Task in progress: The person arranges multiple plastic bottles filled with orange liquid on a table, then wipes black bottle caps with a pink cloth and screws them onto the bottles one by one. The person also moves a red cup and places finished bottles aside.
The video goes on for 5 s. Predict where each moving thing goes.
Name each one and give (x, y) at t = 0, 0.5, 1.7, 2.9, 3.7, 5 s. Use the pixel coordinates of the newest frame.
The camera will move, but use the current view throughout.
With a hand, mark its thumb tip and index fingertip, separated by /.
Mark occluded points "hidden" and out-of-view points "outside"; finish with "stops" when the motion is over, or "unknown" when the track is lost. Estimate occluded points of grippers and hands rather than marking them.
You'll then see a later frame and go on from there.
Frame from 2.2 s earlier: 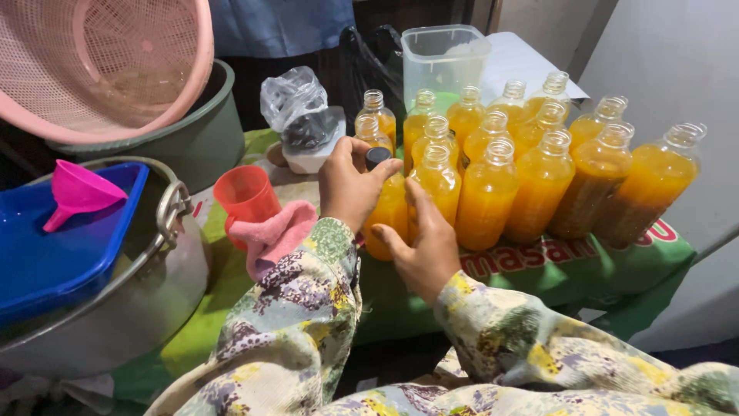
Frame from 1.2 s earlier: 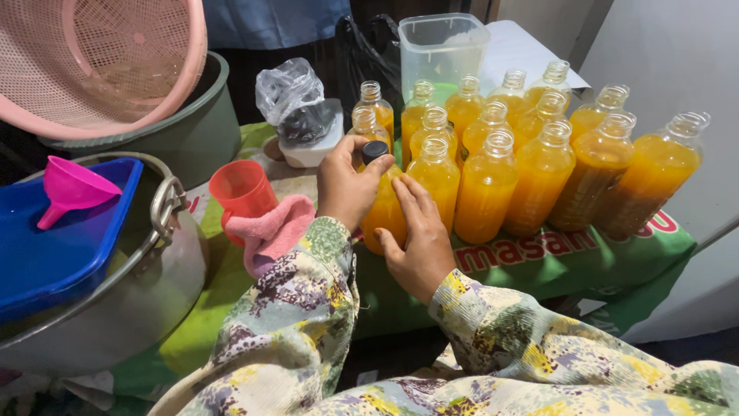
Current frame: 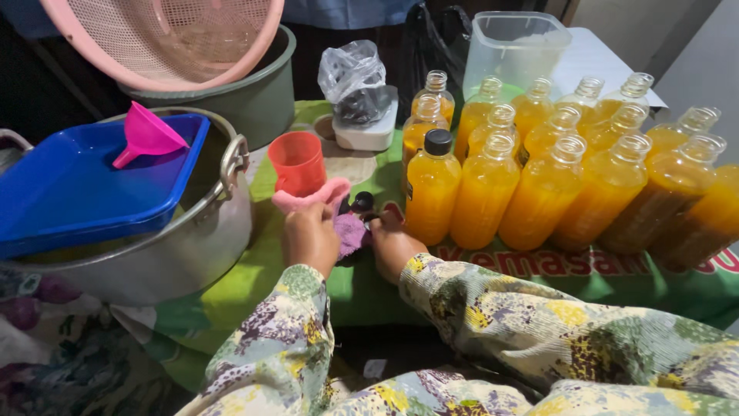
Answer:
black bottle cap: hidden (361, 197) hidden (348, 179) (498, 131) (493, 131)
pink cloth: (329, 210) (339, 221) (350, 225) (334, 215) stops
left hand: (327, 220)/(328, 213) (346, 182)/(356, 184) (341, 190)/(343, 186) (341, 154)/(343, 169) (488, 178)/(464, 153) (478, 174)/(467, 160)
right hand: (381, 245)/(374, 227) (359, 215)/(377, 188) (350, 225)/(344, 207) (358, 205)/(368, 164) (503, 142)/(497, 119) (481, 146)/(491, 123)

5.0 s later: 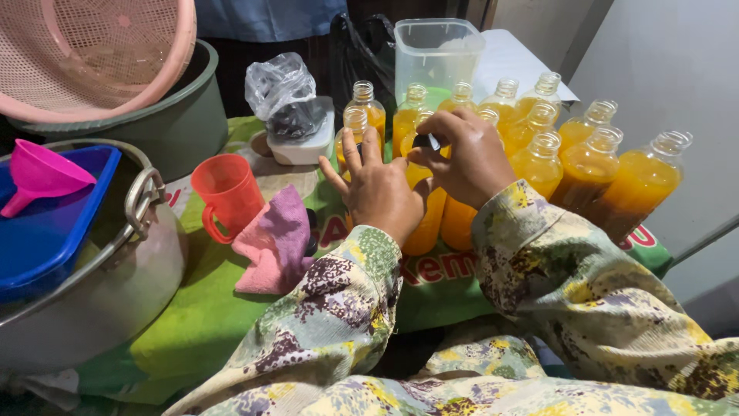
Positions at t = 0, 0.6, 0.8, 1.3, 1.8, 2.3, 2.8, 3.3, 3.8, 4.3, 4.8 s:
pink cloth: (275, 242) (275, 242) (275, 242) (275, 242) (275, 242) (275, 242) (275, 242) (275, 242) (286, 251) (307, 242) (303, 255)
left hand: (416, 184)/(404, 172) (425, 187)/(403, 172) (423, 189)/(405, 172) (425, 187)/(406, 168) (431, 186)/(416, 166) (431, 192)/(424, 170) (430, 189)/(407, 170) (393, 185)/(364, 151) (270, 255)/(272, 242) (257, 228)/(237, 222) (236, 211)/(229, 216)
right hand: (415, 157)/(422, 134) (431, 155)/(410, 146) (422, 157)/(414, 139) (426, 163)/(422, 125) (415, 158)/(428, 134) (415, 165)/(431, 140) (423, 160)/(424, 131) (420, 148)/(431, 111) (327, 287)/(323, 238) (321, 269)/(322, 220) (321, 295)/(323, 227)

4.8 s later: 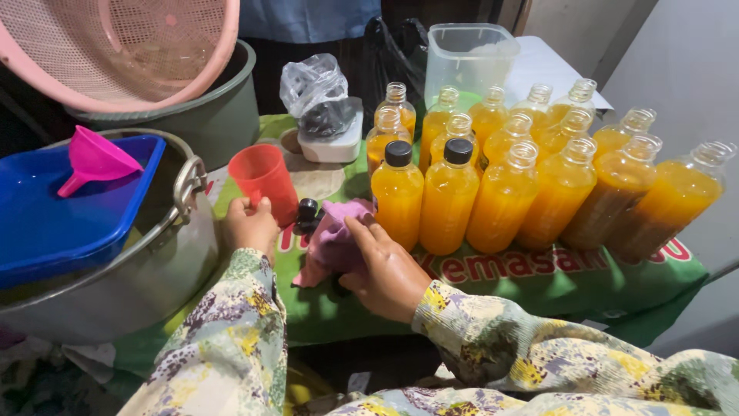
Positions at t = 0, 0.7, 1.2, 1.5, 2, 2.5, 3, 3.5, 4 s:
pink cloth: (333, 239) (337, 235) (335, 223) stops
red plastic cup: (263, 183) (300, 133) (302, 154) (305, 147) (315, 161) (323, 97) (460, 47) (650, 29) outside
left hand: (267, 198)/(261, 202) (311, 171)/(292, 175) (306, 192)/(304, 181) (302, 189)/(309, 178) (300, 169)/(289, 172) (338, 143)/(333, 134) (474, 106)/(485, 93) (652, 71)/(639, 71) outside
right hand: (346, 280)/(351, 215) (351, 239)/(354, 219) (359, 269)/(362, 253) (360, 269)/(363, 255) (358, 258)/(358, 242) (342, 176)/(346, 147) (475, 110)/(476, 94) (688, 63)/(678, 55) outside

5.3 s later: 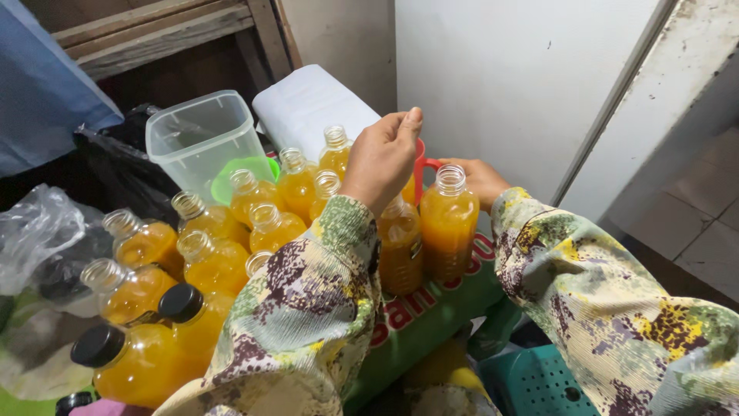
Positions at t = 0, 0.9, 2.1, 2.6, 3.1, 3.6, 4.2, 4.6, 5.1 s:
bottle of orange juice: (136, 364) (136, 364) (136, 364) (136, 364) (136, 364) (136, 364) (134, 376) (140, 369) (52, 389)
pink cloth: (104, 409) (104, 409) outside outside outside outside (255, 387) (256, 390) (237, 390)
red plastic cup: (420, 171) hidden (372, 182) stops
pile of black bottle caps: hidden hidden hidden (98, 412) (160, 358) (118, 404) (115, 411) stops
left hand: (417, 111)/(417, 125) outside outside outside/(31, 403) (155, 361)/(130, 341) (92, 391)/(73, 371) (167, 375)/(62, 361) (172, 373)/(78, 358) (97, 380)/outside
right hand: (432, 191)/(427, 165) (272, 196)/(265, 185) outside outside outside outside outside outside outside

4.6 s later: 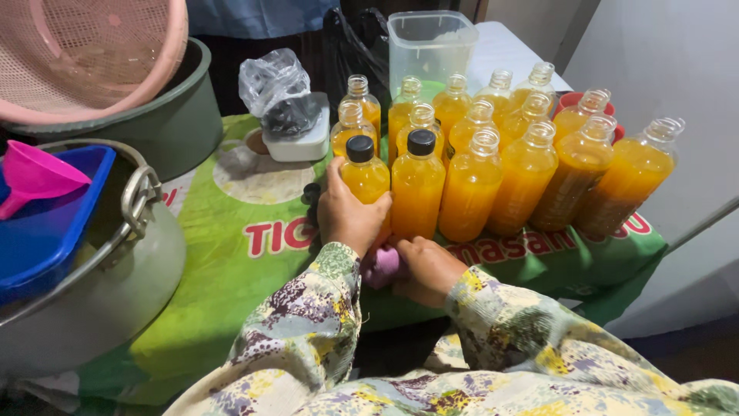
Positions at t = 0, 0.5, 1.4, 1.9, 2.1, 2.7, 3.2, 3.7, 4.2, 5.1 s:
bottle of orange juice: (366, 185) (344, 161) (211, 243) (221, 243) (231, 244) (229, 222) (239, 217) (222, 207) (217, 188) (216, 156)
pink cloth: (382, 266) (382, 254) (276, 190) (299, 285) (299, 311) (296, 293) (293, 305) (284, 296) (275, 275) (250, 242)
left hand: (389, 193)/(343, 158) (374, 162)/(320, 131) (258, 237)/(186, 223) (263, 242)/(186, 222) (246, 274)/(209, 237) (260, 260)/(213, 241) (256, 269)/(225, 237) (258, 272)/(200, 237) (239, 281)/(207, 234) (228, 265)/(213, 233)
right hand: (397, 289)/(394, 249) (396, 254)/(391, 228) (303, 153)/(314, 134) (292, 225)/(282, 216) (252, 263)/(262, 247) (263, 246)/(263, 232) (255, 256)/(271, 247) (241, 245)/(262, 230) (232, 227)/(263, 211) (225, 195)/(258, 185)

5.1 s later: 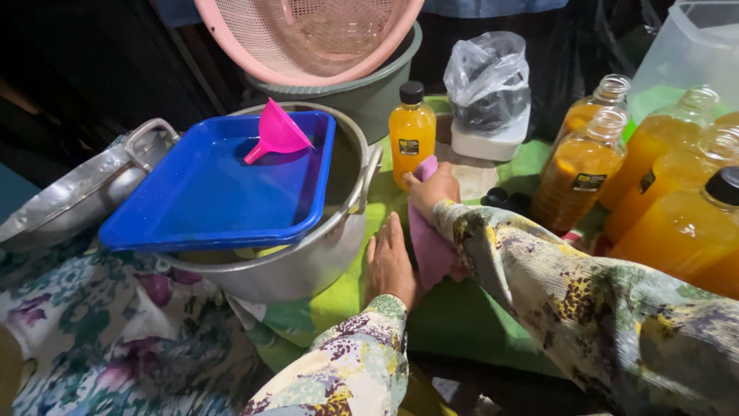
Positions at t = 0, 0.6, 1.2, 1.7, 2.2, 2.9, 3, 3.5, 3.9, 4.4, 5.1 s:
bottle of orange juice: (681, 231) (681, 231) (681, 231) (681, 231) (671, 231) (668, 241) (662, 241) (623, 207) (478, 188) (401, 197) (398, 191)
black bottle cap: (725, 185) (725, 185) (725, 185) (725, 185) (714, 172) (710, 188) (703, 186) (665, 146) (497, 129) (397, 150) (393, 147)
pink cloth: (430, 231) (432, 240) (462, 321) (535, 311) stops
left hand: (399, 246)/(392, 212) (409, 255)/(393, 216) (404, 252)/(393, 219) (452, 231)/(441, 210) (675, 247)/(630, 193) (625, 265)/(604, 219) (629, 270)/(617, 233) (602, 252)/(580, 222) (484, 224)/(447, 209) (413, 225)/(382, 220) (407, 227)/(372, 208)
right hand: (407, 177)/(437, 172) (403, 187)/(432, 177) (466, 295)/(443, 274) (534, 263)/(539, 242) (669, 275)/(722, 241) (632, 286)/(711, 234) (633, 290)/(711, 238) (605, 259)/(646, 199) (478, 234)/(483, 178) (414, 238)/(404, 189) (404, 223)/(419, 177)

